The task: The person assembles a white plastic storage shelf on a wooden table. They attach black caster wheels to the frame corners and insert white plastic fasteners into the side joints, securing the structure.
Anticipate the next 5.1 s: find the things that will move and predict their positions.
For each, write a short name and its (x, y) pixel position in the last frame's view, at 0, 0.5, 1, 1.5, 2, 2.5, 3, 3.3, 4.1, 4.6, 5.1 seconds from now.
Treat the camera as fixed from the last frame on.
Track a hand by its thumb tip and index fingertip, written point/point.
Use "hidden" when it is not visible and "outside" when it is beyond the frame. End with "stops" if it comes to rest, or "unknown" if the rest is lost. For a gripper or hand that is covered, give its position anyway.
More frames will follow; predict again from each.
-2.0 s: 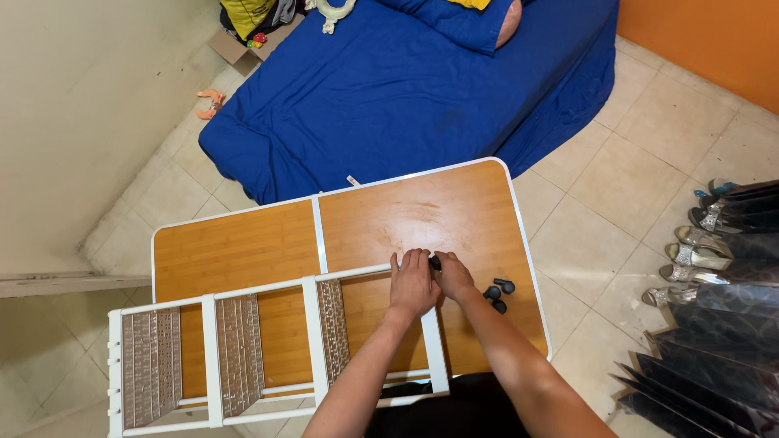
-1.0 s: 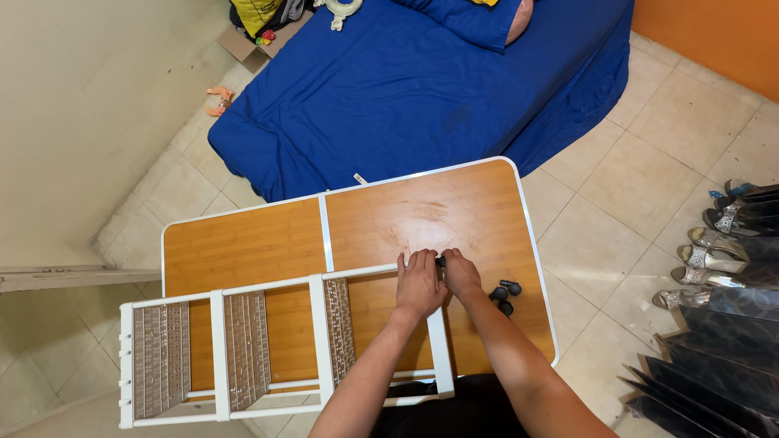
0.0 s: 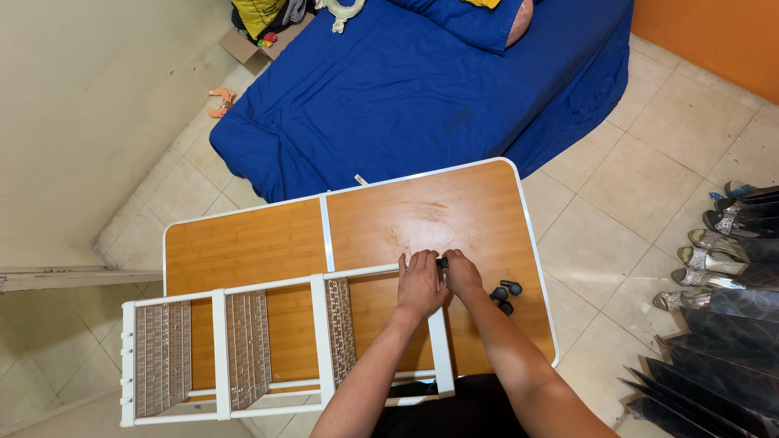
black caster wheel: (443, 262) (443, 261) (443, 261) (452, 266) (469, 270) (476, 281) (502, 279) (498, 263) (507, 226) stops
left hand: (439, 285)/(434, 253) (440, 284)/(436, 253) (440, 284)/(435, 254) (440, 285)/(434, 253) (441, 282)/(433, 247) (461, 279)/(463, 263) (480, 273)/(482, 255) (488, 269)/(486, 255) (499, 245)/(495, 226) (489, 275)/(484, 261) (488, 300)/(488, 282)
right hand: (449, 269)/(445, 257) (451, 271)/(445, 258) (449, 272)/(446, 257) (456, 275)/(456, 264) (470, 276)/(471, 261) (476, 285)/(479, 266) (499, 284)/(503, 272) (502, 265)/(505, 260) (510, 234)/(509, 225) (523, 266)/(520, 256) (507, 302)/(505, 284)

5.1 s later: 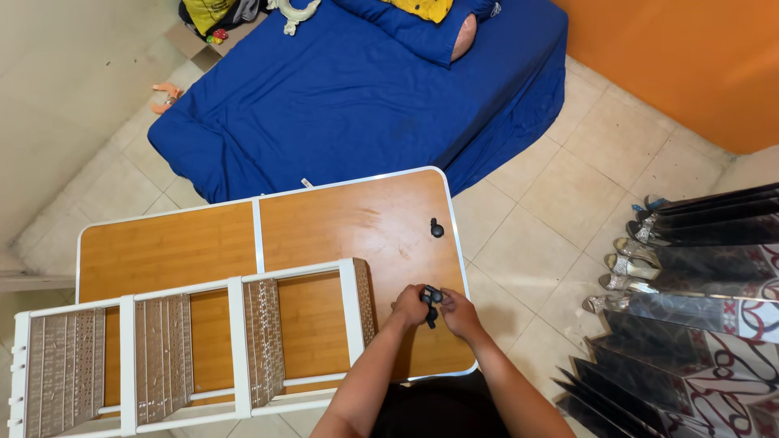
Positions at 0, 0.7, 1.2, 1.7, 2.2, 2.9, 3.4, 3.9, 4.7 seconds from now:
black caster wheel: (435, 296) (430, 290) (425, 262) (426, 243) (428, 231) stops
black caster wheel: (425, 298) (425, 298) (425, 298) (425, 298) (425, 298) (425, 298) (424, 303) (429, 275) (441, 250)
left hand: (424, 304)/(425, 286) (423, 298)/(428, 279) (417, 271)/(421, 259) (419, 259)/(422, 243) (424, 246)/(423, 228) (416, 286)/(408, 272) (417, 298)/(412, 289) (421, 277)/(424, 263) (428, 264)/(428, 254)
right hand: (441, 306)/(440, 288) (436, 297)/(440, 286) (431, 274)/(429, 260) (432, 255)/(434, 244) (433, 251)/(432, 237) (438, 281)/(432, 275) (433, 313)/(429, 293) (432, 284)/(435, 274) (449, 268)/(454, 256)

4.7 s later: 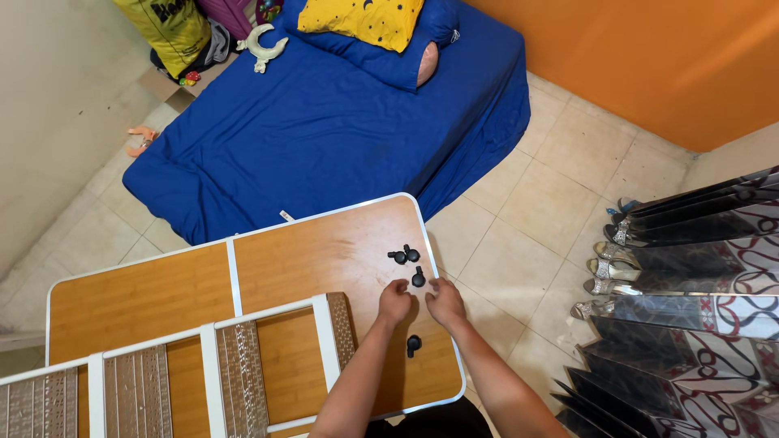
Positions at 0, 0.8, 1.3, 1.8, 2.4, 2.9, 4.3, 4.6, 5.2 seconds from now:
white plastic storage shelf: (173, 387) (173, 387) (173, 387) (173, 387) (173, 387) (181, 400) (212, 398) (211, 401) (202, 413)
black caster wheel: (414, 344) (394, 306) (398, 279) (401, 275) (403, 283) stops
left hand: (407, 291)/(407, 280) (393, 305)/(390, 300) (392, 279)/(395, 276) (398, 286)/(397, 270) (383, 305)/(381, 291) (305, 395)/(302, 372) (273, 423)/(257, 397) (279, 425)/(261, 396) (276, 431)/(261, 399)
right hand: (428, 294)/(432, 282) (403, 311)/(400, 301) (405, 294)/(405, 274) (408, 292)/(409, 273) (395, 342)/(392, 329) (335, 415)/(345, 367) (381, 410)/(388, 365) (385, 407)/(393, 363) (384, 408)/(379, 369)

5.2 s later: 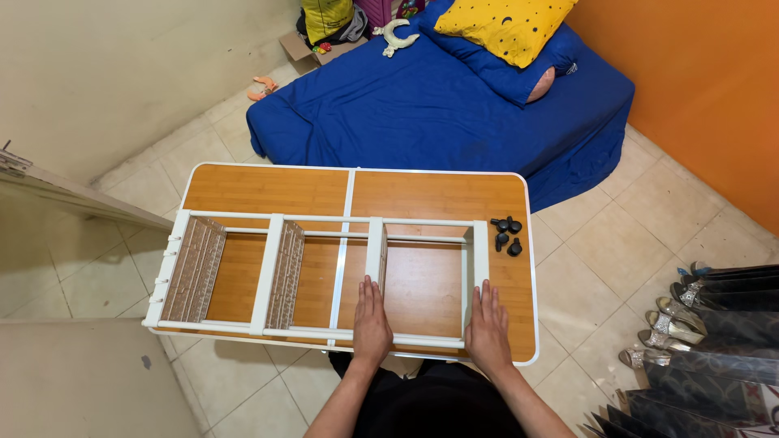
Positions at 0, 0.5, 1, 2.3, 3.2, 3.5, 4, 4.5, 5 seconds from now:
white plastic storage shelf: (321, 280) (316, 280) (314, 280) (299, 270) (251, 272) stops
small white plastic clip: hidden hidden hidden hidden (149, 298) (149, 298) (168, 300) stops
left hand: (376, 313)/(373, 282) (334, 306)/(342, 297) (267, 313)/(263, 279) (270, 302)/(268, 272) (144, 297)/(149, 281) (152, 305)/(155, 289) (187, 301)/(195, 293) stops
right hand: (474, 321)/(478, 287) (381, 317)/(377, 311) (346, 315)/(347, 286) (327, 293)/(328, 278) (175, 302)/(178, 292) (153, 304)/(158, 295) stops

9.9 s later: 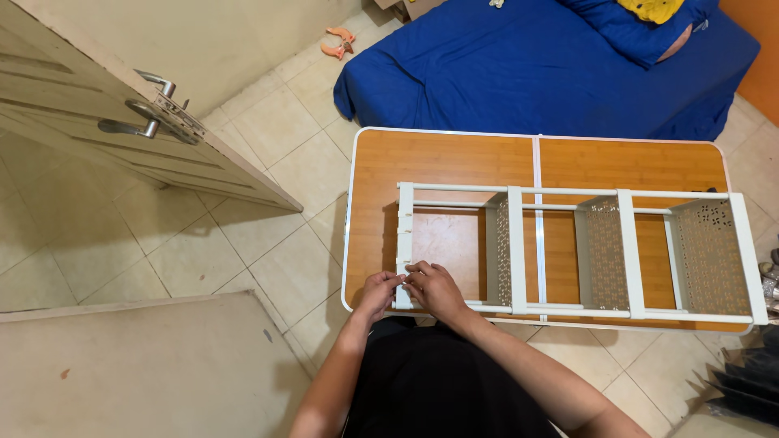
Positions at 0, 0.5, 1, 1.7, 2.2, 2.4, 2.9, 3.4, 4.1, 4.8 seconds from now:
small white plastic clip: (403, 279) (403, 276) (402, 278) (403, 277) (404, 279) (404, 279) (402, 278) (399, 280) (394, 274) (451, 258)
left hand: (402, 275)/(402, 279) (401, 274)/(402, 277) (402, 274)/(400, 277) (403, 276)/(405, 274) (403, 277)/(404, 278) (402, 277)/(404, 277) (398, 276)/(401, 276) (394, 277)/(400, 278) (389, 270)/(393, 267) (443, 258)/(448, 251)
right hand: (406, 287)/(408, 281) (407, 282)/(407, 274) (405, 285)/(408, 278) (409, 283)/(410, 276) (408, 287)/(409, 281) (409, 285)/(408, 278) (407, 284)/(406, 275) (409, 285)/(405, 277) (402, 281)/(404, 276) (453, 268)/(462, 263)

